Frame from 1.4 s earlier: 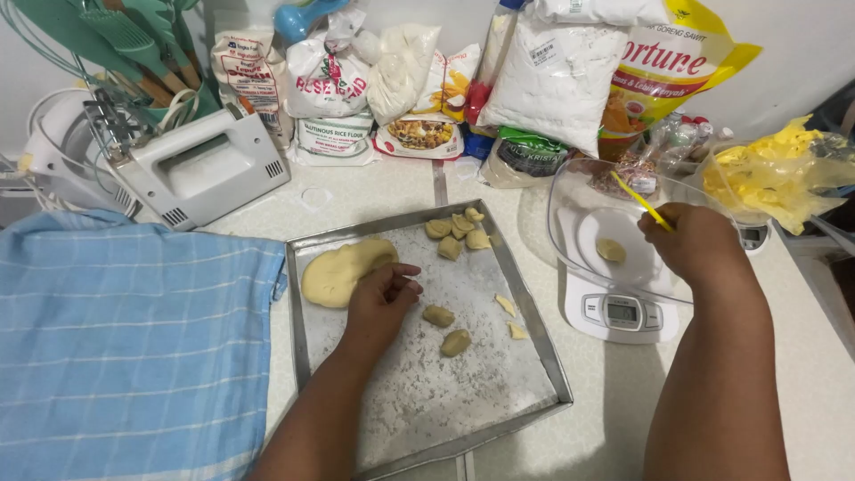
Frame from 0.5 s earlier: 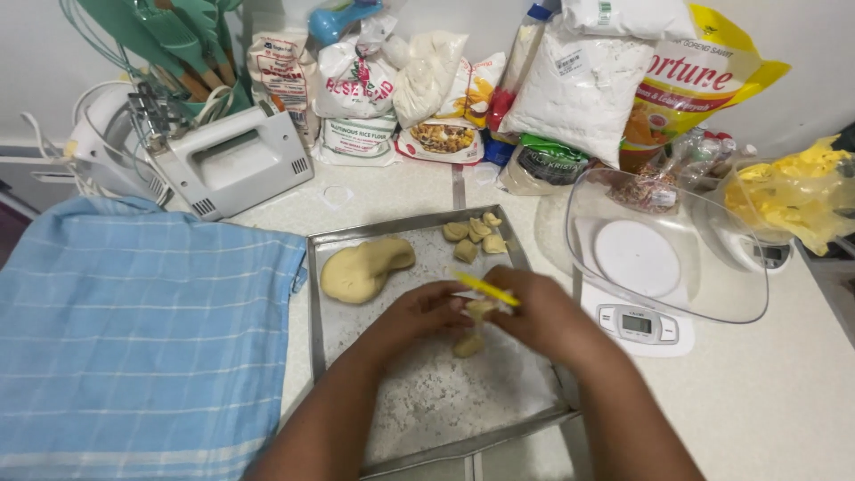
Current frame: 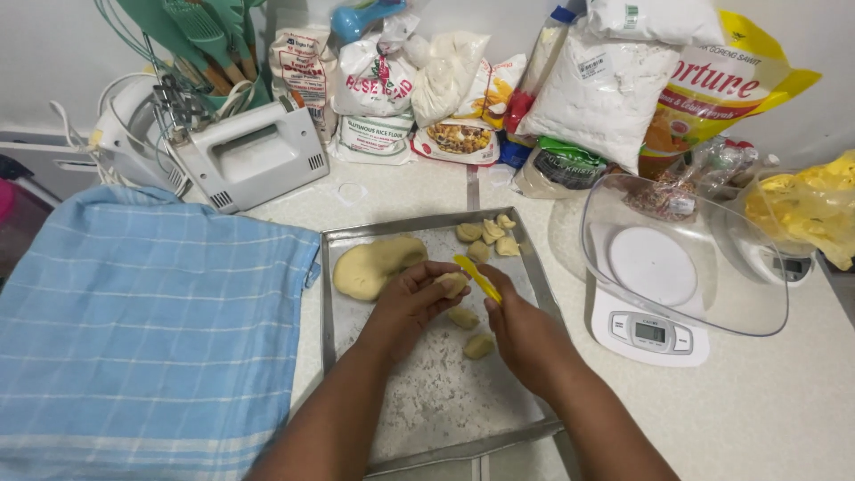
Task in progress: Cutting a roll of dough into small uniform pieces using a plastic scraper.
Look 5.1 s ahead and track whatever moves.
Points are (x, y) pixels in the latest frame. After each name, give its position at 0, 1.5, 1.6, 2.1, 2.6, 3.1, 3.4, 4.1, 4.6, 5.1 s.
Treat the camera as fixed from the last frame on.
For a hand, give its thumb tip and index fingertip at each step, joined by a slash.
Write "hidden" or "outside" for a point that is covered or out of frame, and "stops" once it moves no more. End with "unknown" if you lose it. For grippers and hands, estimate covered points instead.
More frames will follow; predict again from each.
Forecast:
yellow plastic scraper: (478, 278) (536, 306) (538, 301) (476, 268) (506, 212) (483, 269) (680, 193) (717, 210) (702, 216) (688, 219)
small dough piece: (462, 318) (462, 318) (462, 318) (462, 318) (469, 321) (468, 310) (650, 243) (643, 265) stops
left hand: (453, 282)/(460, 266) (451, 282)/(459, 267) (456, 286)/(461, 275) (470, 293)/(460, 262) (465, 329)/(475, 310) (483, 323)/(471, 289) (457, 291)/(457, 274) (448, 288)/(449, 274) (447, 289)/(451, 278) (448, 291)/(453, 280)
right hand: (493, 305)/(484, 271) (554, 330)/(539, 307) (553, 330)/(539, 303) (473, 305)/(477, 294) (510, 238)/(516, 218) (477, 301)/(483, 294) (646, 239)/(663, 232) (711, 235)/(710, 244) (698, 240)/(700, 247) (687, 240)/(690, 247)

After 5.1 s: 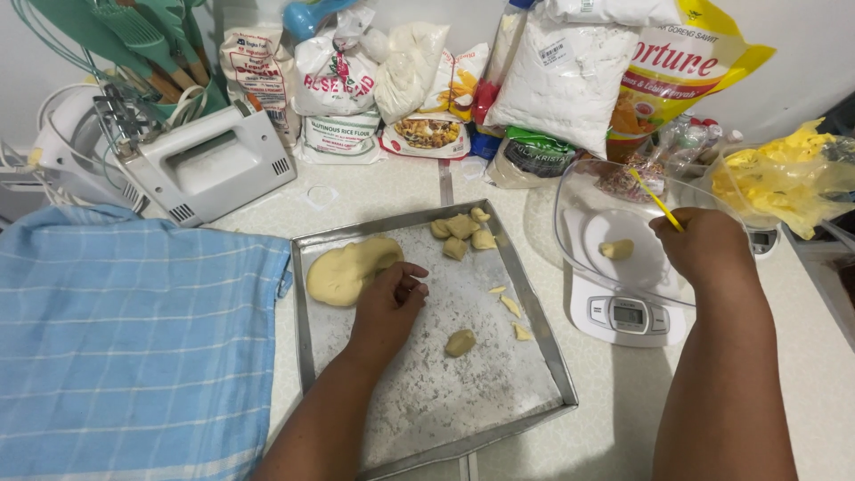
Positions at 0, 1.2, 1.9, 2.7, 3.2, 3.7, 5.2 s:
yellow plastic scraper: (656, 200) (605, 229) (458, 261) (428, 281) (433, 270) (508, 295) (649, 214)
small dough piece: (616, 249) (612, 252) (431, 278) (422, 291) (427, 292) (419, 272) (624, 251)
left hand: (423, 290)/(427, 279) (430, 293)/(434, 283) (434, 280)/(439, 265) (418, 277)/(427, 272) (424, 283)/(428, 269) (420, 276)/(421, 252) (433, 290)/(436, 272)
right hand: (657, 222)/(660, 228) (617, 261)/(628, 247) (434, 292)/(438, 276) (455, 299)/(436, 256) (466, 301)/(441, 258) (535, 319)/(510, 294) (647, 230)/(660, 217)

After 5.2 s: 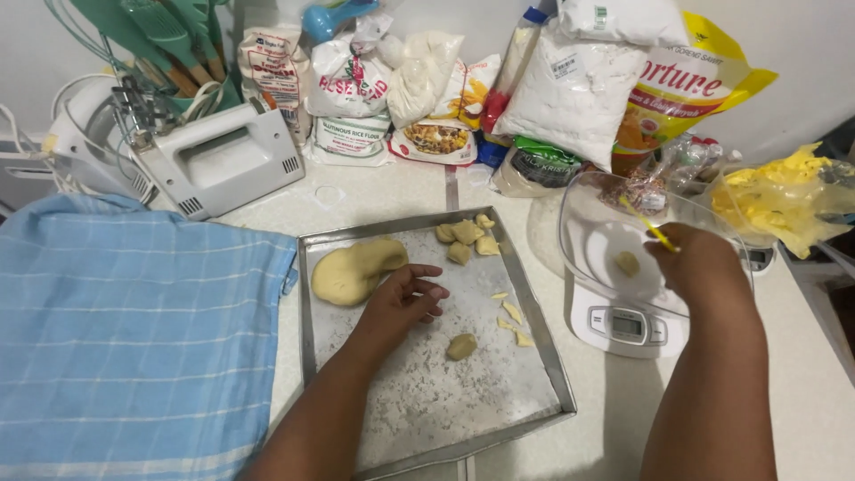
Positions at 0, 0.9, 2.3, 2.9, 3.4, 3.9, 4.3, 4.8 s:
yellow plastic scraper: (651, 227) (643, 232) (612, 220) (476, 254) (437, 284) (439, 276) (516, 305) (451, 301)
small dough piece: (627, 263) (627, 263) (595, 238) (432, 282) (428, 288) (431, 291) (422, 281) (451, 313)
left hand: (438, 293)/(441, 276) (438, 293)/(441, 278) (439, 296)/(443, 278) (428, 280)/(436, 271) (426, 279)/(433, 269) (429, 279)/(437, 271) (421, 277)/(429, 260) (451, 314)/(451, 275)
right hand: (649, 243)/(661, 231) (644, 246)/(652, 235) (596, 246)/(609, 238) (480, 276)/(484, 252) (458, 304)/(441, 258) (469, 304)/(447, 262) (534, 323)/(517, 304) (458, 328)/(442, 298)

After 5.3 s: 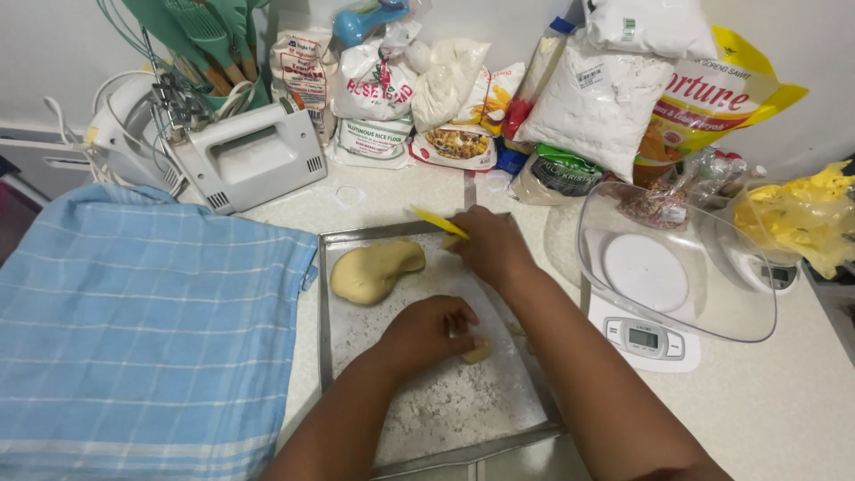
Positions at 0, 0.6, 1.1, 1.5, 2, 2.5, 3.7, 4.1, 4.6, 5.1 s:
yellow plastic scraper: (441, 223) (485, 242) (641, 208) (674, 230) (713, 220) (701, 221) (643, 246) (645, 223) (492, 270) (465, 288)
small dough piece: (477, 350) (467, 306) (619, 245) (637, 272) (637, 272) (637, 272) (637, 272) (639, 237) (456, 286) (444, 277)
left hand: (476, 342)/(475, 325) (469, 322)/(460, 283) (457, 297)/(452, 271) (455, 297)/(453, 276) (456, 298)/(455, 279) (456, 300)/(457, 285) (458, 301)/(460, 290) (460, 301)/(462, 288) (468, 293)/(469, 275) (446, 274)/(451, 262)
right hand: (454, 246)/(447, 226) (489, 272)/(491, 267) (623, 244)/(632, 235) (663, 261)/(676, 254) (709, 239)/(710, 247) (698, 244)/(701, 253) (629, 276)/(652, 247) (636, 237)/(647, 236) (461, 297)/(465, 285) (476, 304)/(463, 265)

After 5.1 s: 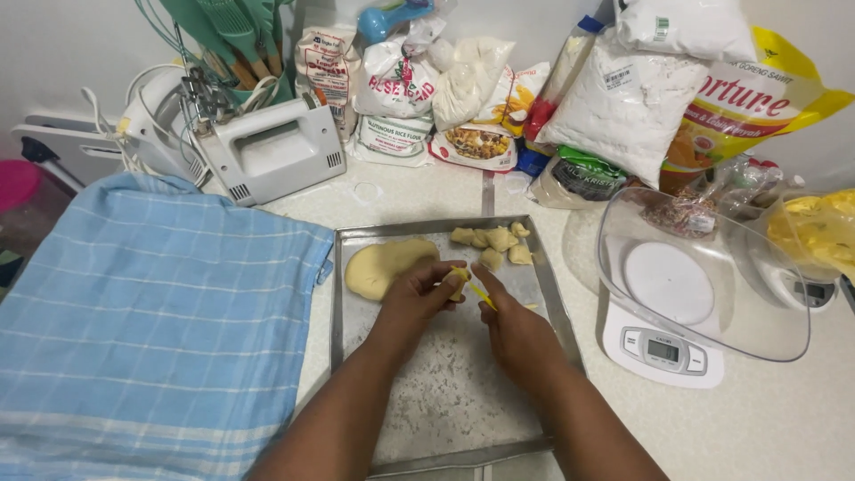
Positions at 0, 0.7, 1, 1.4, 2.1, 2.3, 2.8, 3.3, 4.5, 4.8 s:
yellow plastic scraper: (478, 291) (464, 289) (531, 286) (541, 325) (613, 264) (685, 226) (716, 226) (704, 241) (661, 234) (540, 270)
small dough piece: (457, 279) (454, 298) (453, 282) (455, 289) (589, 261) (665, 254) (644, 275) (644, 275) (653, 256) (511, 278)
left hand: (459, 276)/(465, 264) (459, 286)/(469, 278) (451, 279)/(466, 267) (457, 281)/(467, 270) (477, 306)/(478, 275) (466, 293)/(468, 273) (462, 293)/(465, 276) (458, 296)/(463, 282) (461, 297)/(468, 286) (486, 310)/(489, 277)
right hand: (489, 307)/(478, 267) (487, 311)/(472, 266) (547, 314)/(532, 267) (566, 349)/(536, 321) (596, 280)/(615, 255) (668, 254)/(680, 256) (714, 254)/(706, 252) (712, 272)/(700, 271) (649, 250)/(671, 258) (531, 293)/(526, 267)

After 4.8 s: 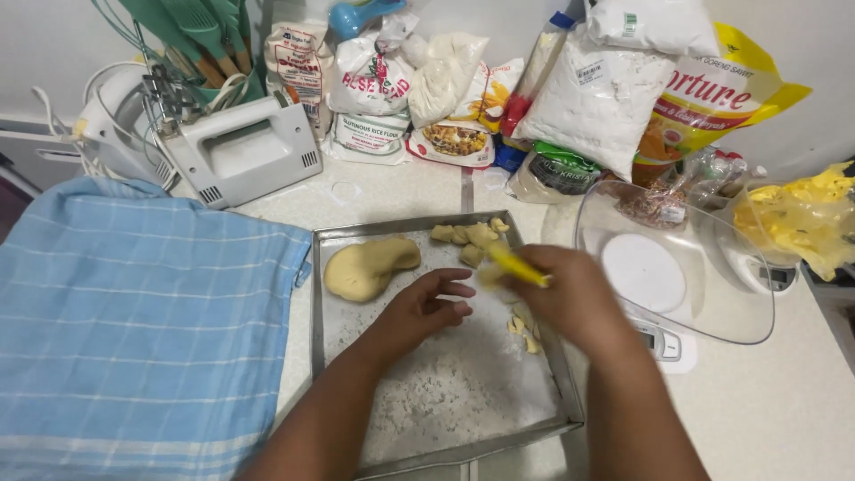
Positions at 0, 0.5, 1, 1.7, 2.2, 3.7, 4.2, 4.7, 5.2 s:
yellow plastic scraper: (518, 266) (468, 290) (514, 297) (441, 301) (480, 211) (469, 355) (490, 312) (429, 294) (425, 301)
large roll of dough: (367, 269) (367, 269) (367, 269) (367, 269) (367, 269) (399, 262) (405, 298) (400, 307) (402, 306)
small dough piece: (490, 275) (446, 305) (442, 285) hidden hidden (497, 231) stops
left hand: (467, 308)/(469, 275) (470, 309)/(469, 302) (437, 279)/(451, 270) (454, 310)/(443, 258) (449, 293)/(447, 267) (428, 262)/(410, 260) (425, 303)/(413, 295) (430, 315)/(406, 288) (427, 318)/(410, 299)
right hand: (510, 289)/(505, 264) (470, 314)/(473, 313) (532, 325)/(530, 320) (462, 309)/(443, 287) (498, 239)/(499, 224) (484, 369)/(477, 344) (494, 333)/(499, 334) (445, 326)/(446, 322) (440, 341)/(444, 313)

